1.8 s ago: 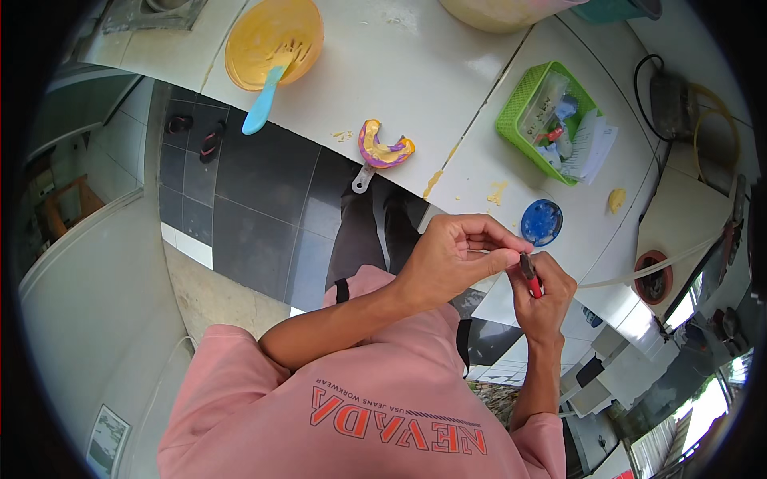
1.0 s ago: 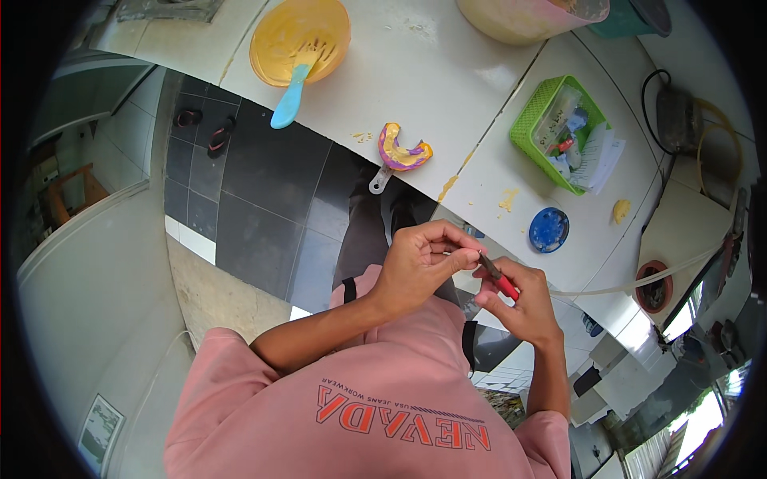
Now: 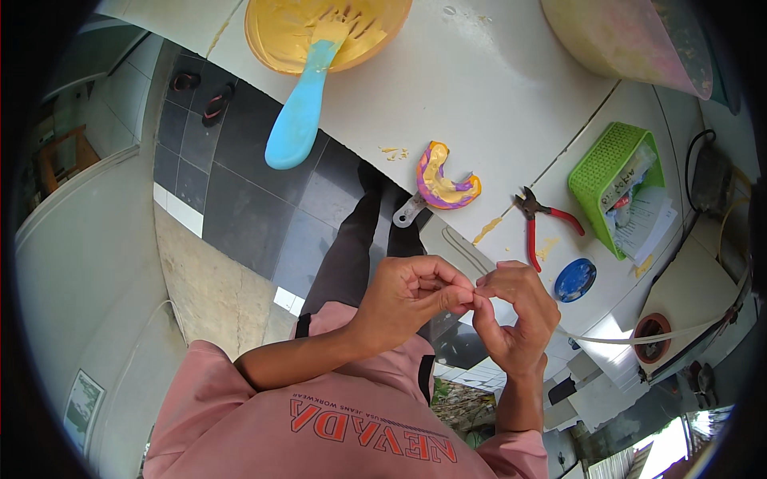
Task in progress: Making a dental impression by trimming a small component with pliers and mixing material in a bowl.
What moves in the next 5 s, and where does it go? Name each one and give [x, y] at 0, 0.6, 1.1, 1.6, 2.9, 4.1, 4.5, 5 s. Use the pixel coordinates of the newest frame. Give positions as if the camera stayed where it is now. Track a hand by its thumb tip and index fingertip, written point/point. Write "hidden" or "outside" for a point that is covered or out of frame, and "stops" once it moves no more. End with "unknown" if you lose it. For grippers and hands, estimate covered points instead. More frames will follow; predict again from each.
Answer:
red-handled cutting pliers: [537, 217] [537, 217] [537, 217] [537, 217] [537, 217] [503, 221] [491, 219] [486, 217]
left hand: [466, 292]/[464, 290] [496, 317]/[496, 261] [496, 314]/[498, 253] [496, 313]/[498, 250] [460, 291]/[469, 257] [516, 335]/[512, 230] [504, 335]/[506, 228] [496, 335]/[507, 230]
right hand: [474, 296]/[483, 293] [486, 220]/[487, 209] [482, 213]/[483, 199] [485, 211]/[482, 199] [547, 252]/[569, 233] [536, 240]/[523, 200] [525, 234]/[514, 197] [519, 235]/[511, 195]

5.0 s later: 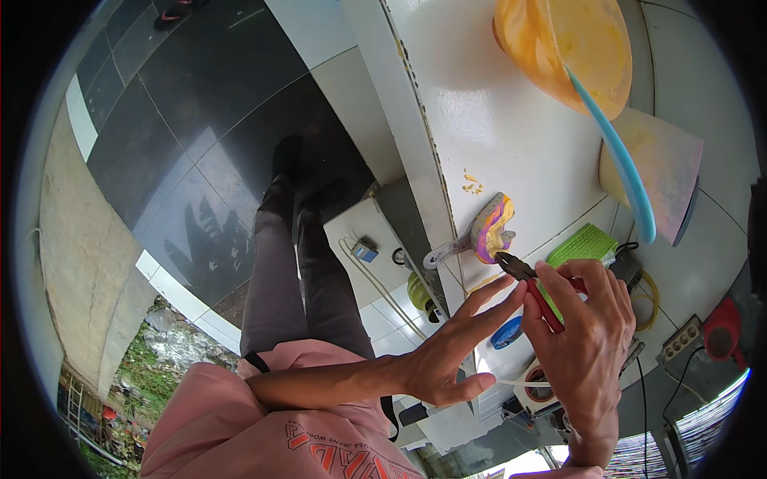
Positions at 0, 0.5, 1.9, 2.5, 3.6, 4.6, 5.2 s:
red-handled cutting pliers: [533, 281] [533, 283] [531, 292] [539, 299] [530, 298] [522, 286] [526, 291]
left hand: [493, 381]/[516, 289] [492, 384]/[518, 291] [486, 382]/[519, 299] [484, 332]/[489, 290] [478, 347]/[494, 283] [475, 360]/[498, 283] [476, 361]/[498, 284]
right hand: [537, 299]/[549, 267] [537, 304]/[549, 272] [532, 312]/[547, 283] [534, 320]/[550, 292] [524, 313]/[534, 293] [523, 305]/[535, 285] [522, 304]/[534, 287]

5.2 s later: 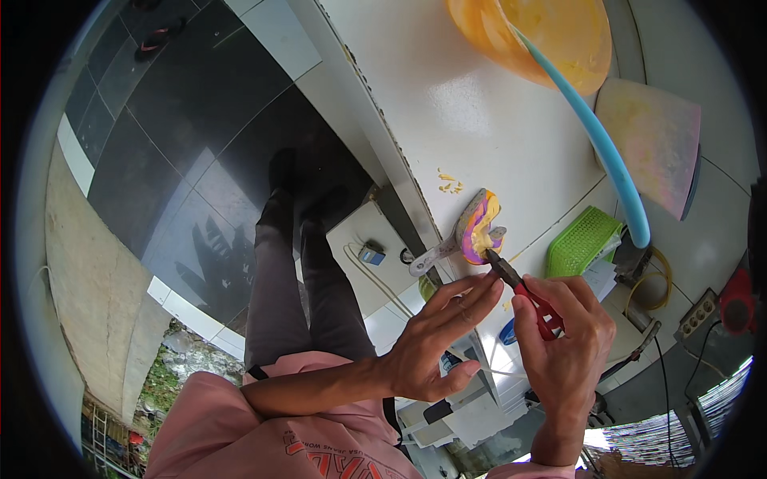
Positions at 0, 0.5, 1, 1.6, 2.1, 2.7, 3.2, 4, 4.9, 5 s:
red-handled cutting pliers: [523, 290] [513, 335] [510, 320] [535, 259] stops
round blue pin case: [508, 332] [508, 332] [508, 332] [508, 332] [508, 336] [489, 332] [481, 334] [477, 349] hidden hidden
left hand: [478, 365]/[495, 283] [480, 339]/[480, 295] [452, 325]/[452, 320] [427, 321]/[434, 321] [476, 365]/[480, 360] [464, 351]/[471, 345] [462, 342]/[468, 333] [451, 340]/[457, 329] [443, 341]/[446, 332] [443, 341]/[447, 331]
right hand: [521, 302]/[533, 283] [506, 348]/[515, 328] [490, 329]/[500, 313] [527, 344]/[524, 342] [540, 320]/[530, 318] [502, 310]/[523, 291] [500, 308]/[514, 290] [495, 304]/[506, 281] stops

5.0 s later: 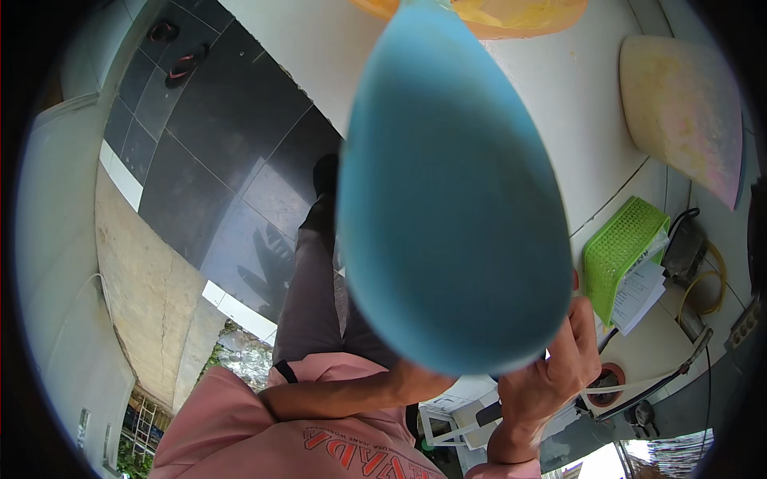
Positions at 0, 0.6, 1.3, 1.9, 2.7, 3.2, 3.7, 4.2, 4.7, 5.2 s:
round blue pin case: hidden hidden [521, 361] [557, 327] [557, 327] [557, 327] hidden hidden hidden hidden
thin metal pin: hidden hidden hidden hidden [496, 365] [500, 319] [502, 263] [499, 264] stops
left hand: [470, 351]/[474, 341] [476, 348]/[478, 338] [499, 364]/[504, 357] [501, 361]/[515, 354] [486, 369]/[499, 329] [512, 391]/[527, 324] [506, 385]/[522, 321] stops
right hand: [512, 316]/[521, 290] [510, 309]/[518, 284] [547, 338]/[558, 323] [598, 351]/[612, 349] [499, 367]/[504, 362] [519, 277]/[528, 269] [511, 273]/[518, 260] [509, 274]/[514, 260] [509, 279]/[516, 264] [508, 283]/[513, 268]

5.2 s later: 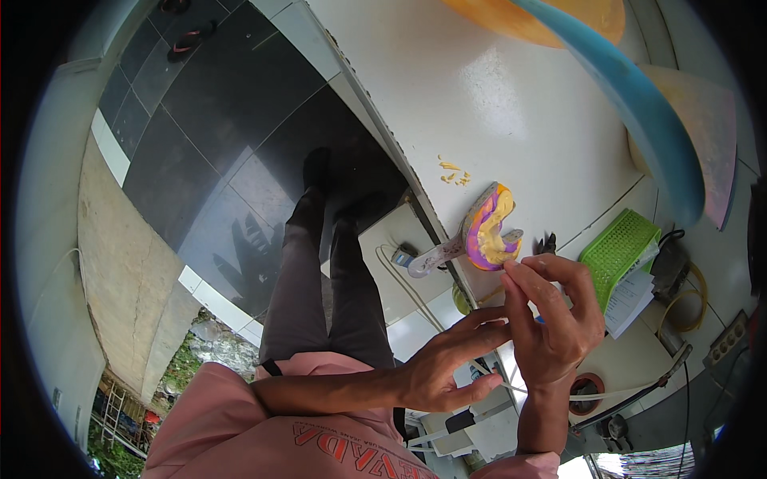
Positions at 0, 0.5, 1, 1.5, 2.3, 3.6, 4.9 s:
red-handled cutting pliers: [545, 245] [545, 245] [545, 245] [545, 245] [545, 245] [500, 274] [545, 357]
left hand: [496, 381]/[516, 324] [495, 381]/[516, 324] [495, 380]/[514, 325] [494, 379]/[515, 323] [496, 378]/[515, 326] [478, 345]/[492, 310] [524, 320]/[540, 286]
right hand: [507, 280]/[516, 264] [503, 279]/[512, 262] [506, 280]/[513, 262] [503, 279]/[511, 262] [503, 280]/[513, 263] [506, 301]/[538, 268] [557, 370]/[522, 348]

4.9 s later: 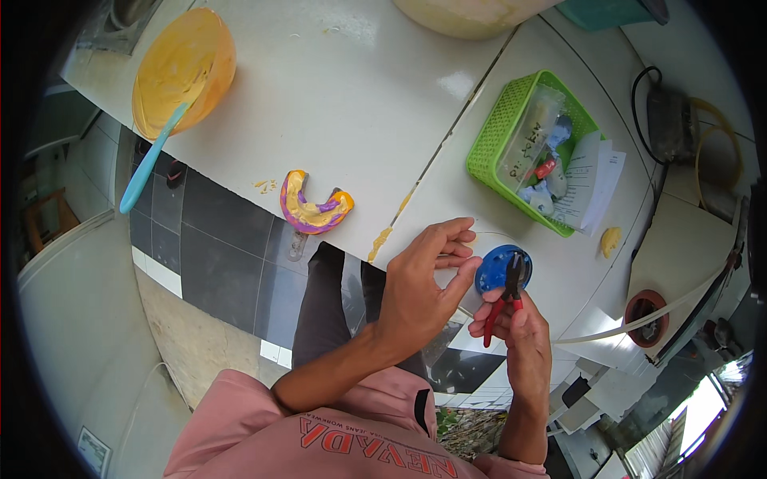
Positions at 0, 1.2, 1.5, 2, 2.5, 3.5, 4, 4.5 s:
red-handled cutting pliers: [509, 295] [513, 260] [514, 266] [516, 276] [518, 284] [504, 307] [494, 330] [461, 323]
thin metal pin: hidden hidden hidden hidden [501, 245] [481, 277] [460, 314] [437, 298]
left hand: [472, 263]/[467, 221] [499, 248]/[498, 237] [513, 246]/[511, 233] [494, 253]/[497, 237] [486, 251]/[486, 242] [467, 283]/[478, 268] [448, 311]/[455, 302] [422, 302]/[427, 292]
right hand: [530, 306]/[493, 294] [516, 270]/[491, 279] [532, 267]/[501, 283] [497, 273]/[488, 290] [495, 278]/[504, 277] [477, 299]/[497, 300] [449, 342]/[474, 320] [414, 356]/[432, 325]

